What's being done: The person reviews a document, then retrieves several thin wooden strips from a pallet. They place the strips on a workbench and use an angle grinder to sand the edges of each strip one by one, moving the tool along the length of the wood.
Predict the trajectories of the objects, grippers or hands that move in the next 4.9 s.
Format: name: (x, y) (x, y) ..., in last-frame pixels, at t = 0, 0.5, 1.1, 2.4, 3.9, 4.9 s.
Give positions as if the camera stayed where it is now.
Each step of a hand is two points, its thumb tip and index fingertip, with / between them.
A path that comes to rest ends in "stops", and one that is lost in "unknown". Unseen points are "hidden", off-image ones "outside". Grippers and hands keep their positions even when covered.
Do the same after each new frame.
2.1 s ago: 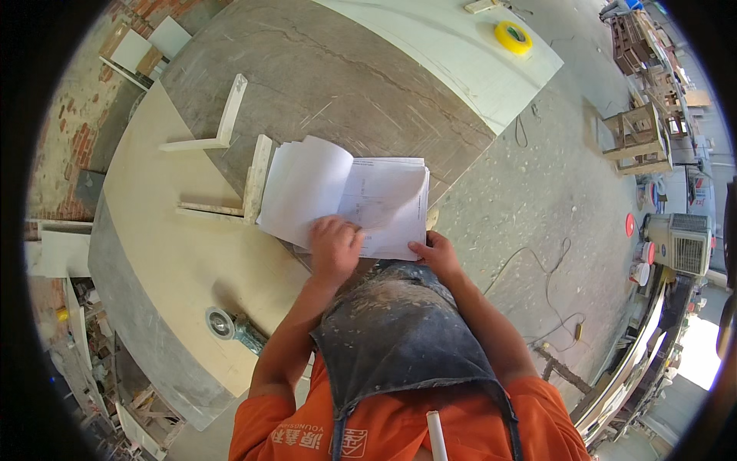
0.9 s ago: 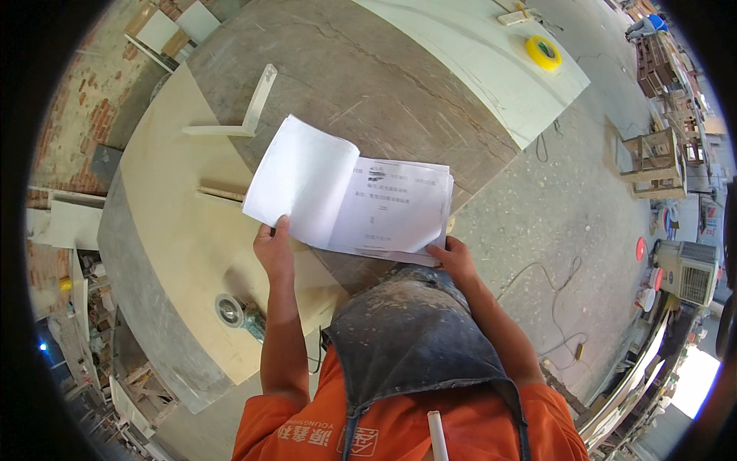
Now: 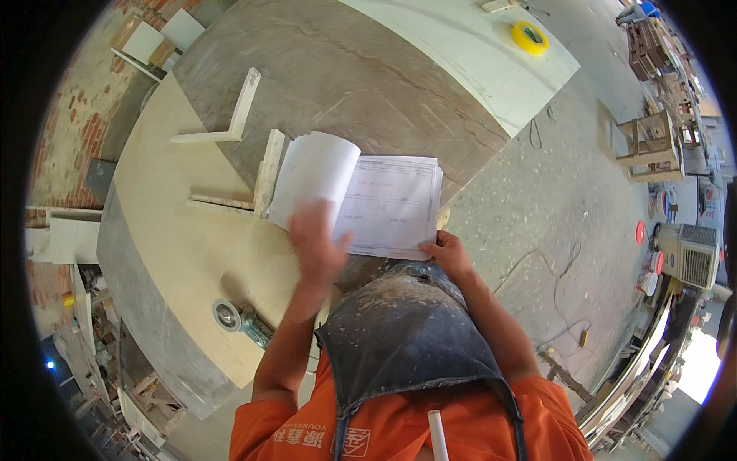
stapled paper document: (357, 198) (356, 197) (348, 196) (434, 154) (392, 116) (387, 100)
cigarette: (438, 436) (438, 436) (438, 436) (438, 436) (438, 436) (469, 418)
left hand: (348, 234)/(323, 202) (396, 244)/(386, 228) (272, 216)/(281, 219) (274, 190)/(264, 147) (343, 217)/(356, 167) (313, 220)/(320, 166)
right hand: (422, 243)/(421, 241) (414, 238)/(419, 236) (428, 239)/(423, 239) (511, 245)/(504, 221) (538, 224)/(530, 201) outside

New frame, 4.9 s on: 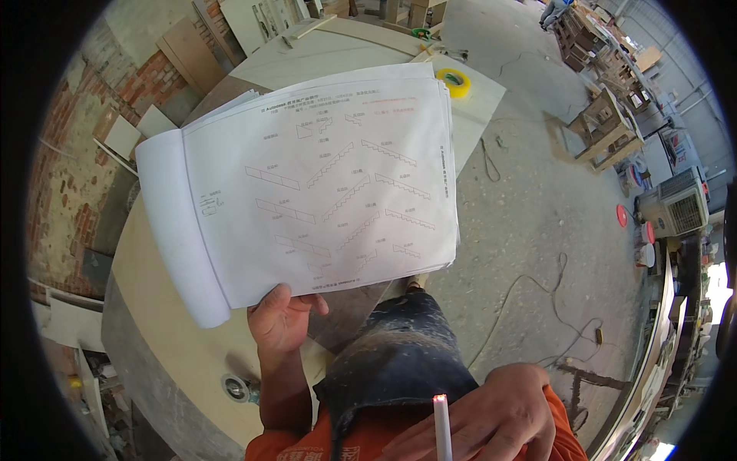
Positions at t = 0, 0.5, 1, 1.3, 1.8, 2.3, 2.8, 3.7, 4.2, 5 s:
stapled paper document: (305, 190) (302, 192) (323, 189) (353, 182) (360, 198) (360, 219) stops
cigarette: (442, 429) (442, 426) (446, 419) (478, 401) hidden hidden hidden hidden hidden hidden
left hand: (276, 287)/(275, 248) (276, 289)/(270, 247) (290, 279)/(290, 243) (310, 258)/(315, 228) (324, 251)/(329, 230) (332, 252)/(336, 245) (341, 281)/(347, 287) (474, 255)/(467, 250) (497, 204)/(482, 211) (510, 201)/(500, 208)
right hand: outside outside outside outside/(506, 420) (485, 355)/(489, 351) (478, 362)/(482, 357) (490, 360)/(494, 356) (517, 329)/(519, 328) (529, 318)/(528, 321) (577, 187)/(574, 189)

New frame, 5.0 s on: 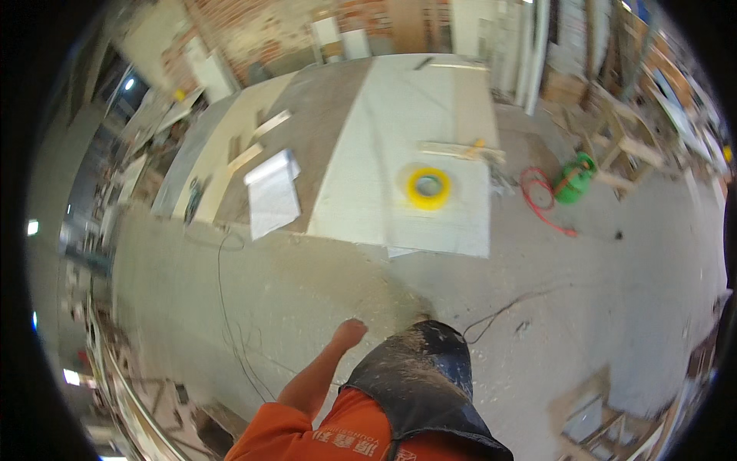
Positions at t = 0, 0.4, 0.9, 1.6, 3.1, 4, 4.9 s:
stapled paper document: (273, 194) (273, 194) (274, 207) (252, 200) (198, 345) (209, 332) (225, 332)
left hand: (368, 333)/(363, 327) (303, 293)/(310, 289) (267, 244)/(272, 244) (241, 235)/(243, 231) (173, 381)/(171, 375) (183, 366)/(188, 367) (196, 370)/(198, 371)
right hand: (485, 442)/(484, 440) (514, 305)/(525, 295) (394, 226)/(407, 214) (343, 163)/(347, 154) (179, 284)/(181, 283) (188, 273)/(189, 274) (193, 276)/(193, 277)

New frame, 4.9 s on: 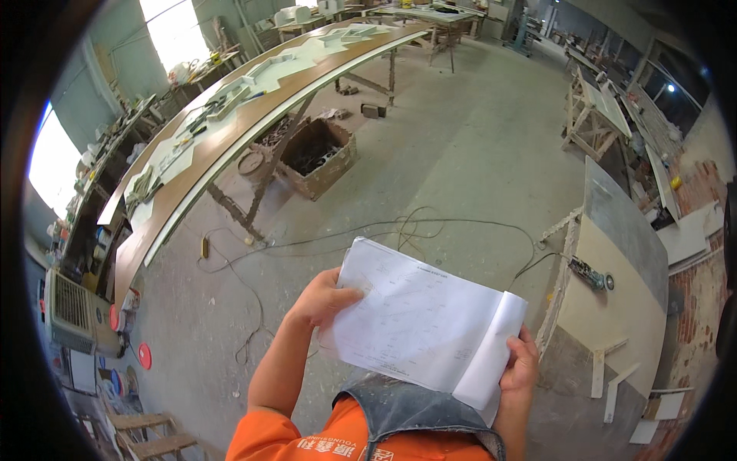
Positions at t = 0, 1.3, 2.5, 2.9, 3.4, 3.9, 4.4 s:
stapled paper document: (420, 323) (521, 401) hidden hidden hidden hidden hidden
left hand: (362, 294)/(366, 280) (492, 372)/(488, 376) outside outside outside outside unknown
right hand: (512, 341)/(513, 318) outside outside unknown

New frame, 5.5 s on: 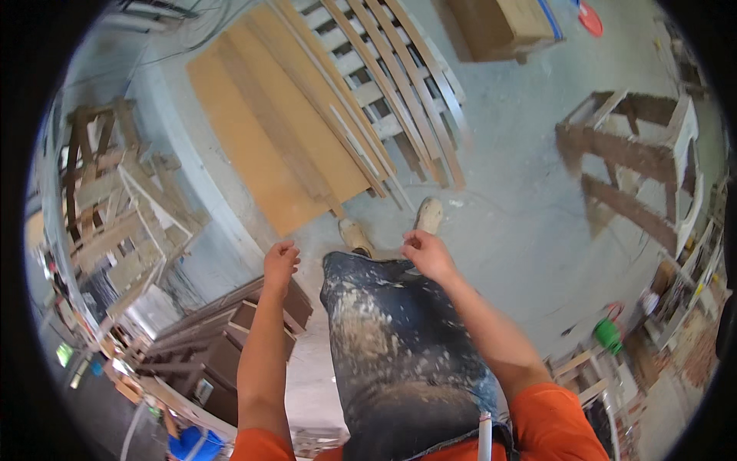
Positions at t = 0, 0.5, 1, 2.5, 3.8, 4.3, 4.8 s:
bunch of thin wooden strips: (317, 104) (317, 104) (312, 120) (297, 130) (274, 129) (219, 121) (185, 142)
long white-edged wooden strip: (343, 104) (343, 104) (343, 104) (345, 114) (343, 91) (343, 72) (372, 100)
left hand: (295, 247)/(293, 243) (316, 129)/(316, 135) (296, 90)/(298, 96) (308, 135)/(307, 143) (293, 144)/(293, 154) (267, 153)/(270, 161) (244, 168)/(248, 174)
right hand: (403, 251)/(407, 240) (375, 199)/(386, 191) (354, 217)/(363, 216) (356, 154)/(371, 141) (369, 148)/(378, 143) (404, 178)/(416, 171) (440, 264)/(454, 259)

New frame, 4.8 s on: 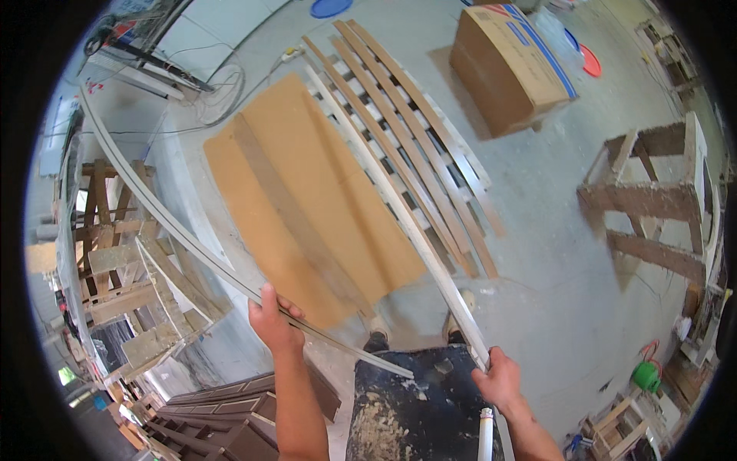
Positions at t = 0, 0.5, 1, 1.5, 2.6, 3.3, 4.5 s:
bunch of thin wooden strips: (201, 254) (325, 211) (373, 178) (380, 163) (373, 167) (371, 167) (486, 308)
long white-edged wooden strip: (397, 207) (479, 201) (516, 184) (496, 197) (491, 202) (500, 194) (717, 277)
left hand: (267, 284)/(271, 289) (338, 199)/(336, 210) (381, 168)/(377, 172) (384, 155)/(376, 162) (381, 153)/(368, 161) (377, 153)/(374, 157) (530, 285)/(497, 264)
right hand: (476, 369)/(491, 362) (549, 373)/(557, 364) (548, 362)/(556, 355) (537, 349)/(542, 342) (531, 352)/(539, 344) (538, 355)/(546, 350) outside/(606, 455)

